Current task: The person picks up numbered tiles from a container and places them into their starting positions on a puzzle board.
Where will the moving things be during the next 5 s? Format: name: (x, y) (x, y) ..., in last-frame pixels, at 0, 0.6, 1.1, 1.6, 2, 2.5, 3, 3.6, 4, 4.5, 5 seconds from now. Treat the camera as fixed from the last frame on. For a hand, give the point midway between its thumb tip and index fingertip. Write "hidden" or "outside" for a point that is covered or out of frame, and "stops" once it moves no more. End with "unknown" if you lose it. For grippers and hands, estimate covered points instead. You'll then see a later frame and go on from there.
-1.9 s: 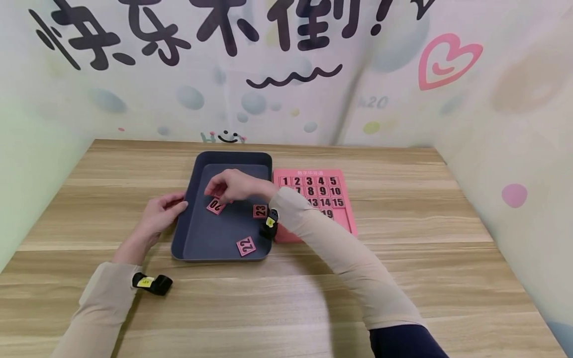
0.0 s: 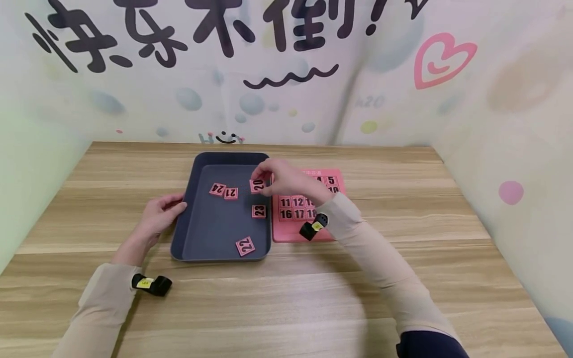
pink number tile 20: (258, 185) (301, 191) (326, 199) (339, 210) stops
right hand: (255, 187) (298, 193) (321, 202) (334, 212) (338, 216) (339, 215) (332, 206) (274, 186) (244, 184) (230, 188) (227, 194)

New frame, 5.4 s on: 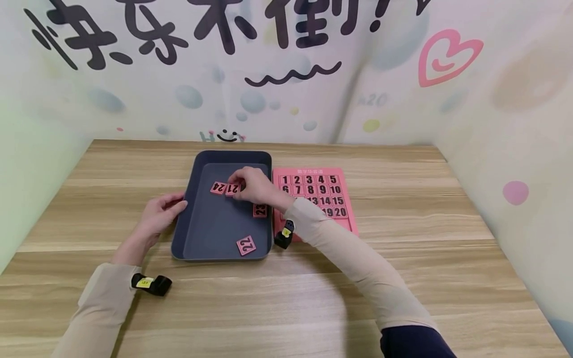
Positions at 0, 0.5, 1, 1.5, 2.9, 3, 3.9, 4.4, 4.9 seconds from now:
pink number tile 21: (233, 190) (260, 192) (284, 202) (292, 207) (290, 212) (290, 212) (288, 216) (290, 225) (287, 225)
right hand: (230, 190) (256, 193) (279, 203) (285, 210) (289, 213) (289, 214) (291, 217) (294, 228) (289, 227)

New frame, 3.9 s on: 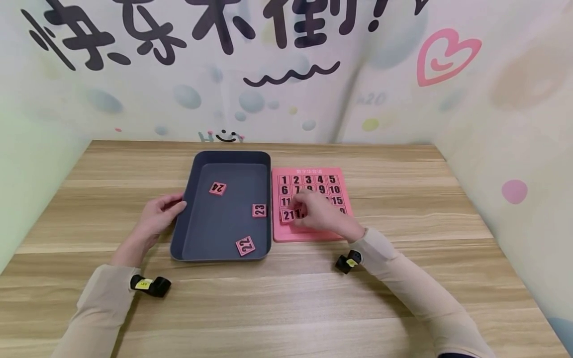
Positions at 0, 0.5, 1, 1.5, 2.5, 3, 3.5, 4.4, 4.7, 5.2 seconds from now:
pink number tile 22: (245, 246) (245, 246) (245, 246) (245, 246) (245, 246) (245, 246) (244, 246) (255, 222) (283, 210) (300, 211)
right hand: (290, 217) (293, 228) (289, 228) (290, 227) (236, 195) (239, 211) (240, 238) (256, 223) (283, 214) (294, 212)

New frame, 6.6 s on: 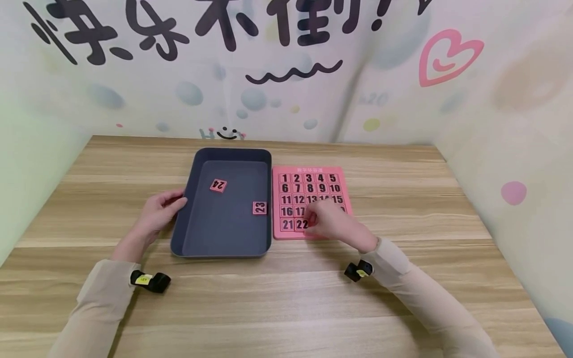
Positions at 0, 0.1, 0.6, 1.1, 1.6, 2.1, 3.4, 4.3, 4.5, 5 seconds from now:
pink number tile 23: (260, 208) (260, 208) (260, 208) (260, 208) (260, 208) (258, 208) (261, 201) (307, 208) stops
right hand: (305, 228) (304, 229) (304, 227) (304, 226) (263, 204) (249, 207) (253, 201) (299, 209) (300, 209) (306, 211)

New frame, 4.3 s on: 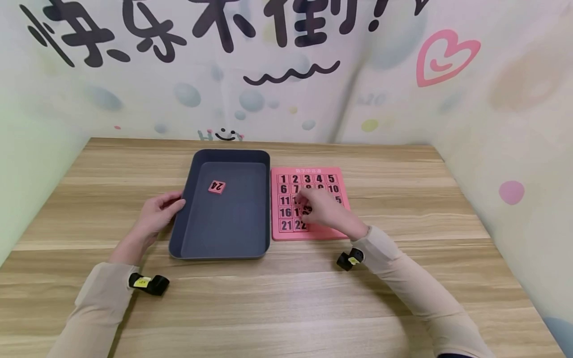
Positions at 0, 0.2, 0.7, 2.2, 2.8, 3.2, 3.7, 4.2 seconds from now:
pink number tile 23: (306, 209) (307, 209) (307, 212) (313, 224) stops
right hand: (298, 210) (299, 209) (305, 212) (312, 221) (263, 188) (235, 180) (213, 178) (213, 184)

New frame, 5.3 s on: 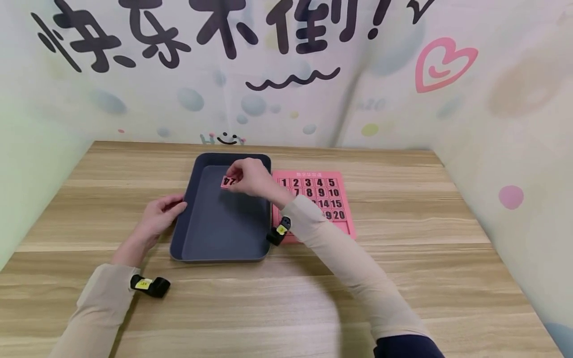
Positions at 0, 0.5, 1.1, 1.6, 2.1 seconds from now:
pink number tile 24: (228, 182) (267, 184) (314, 209) (316, 216) (319, 218)
right hand: (227, 183) (265, 186) (311, 212) (312, 218) (317, 222)

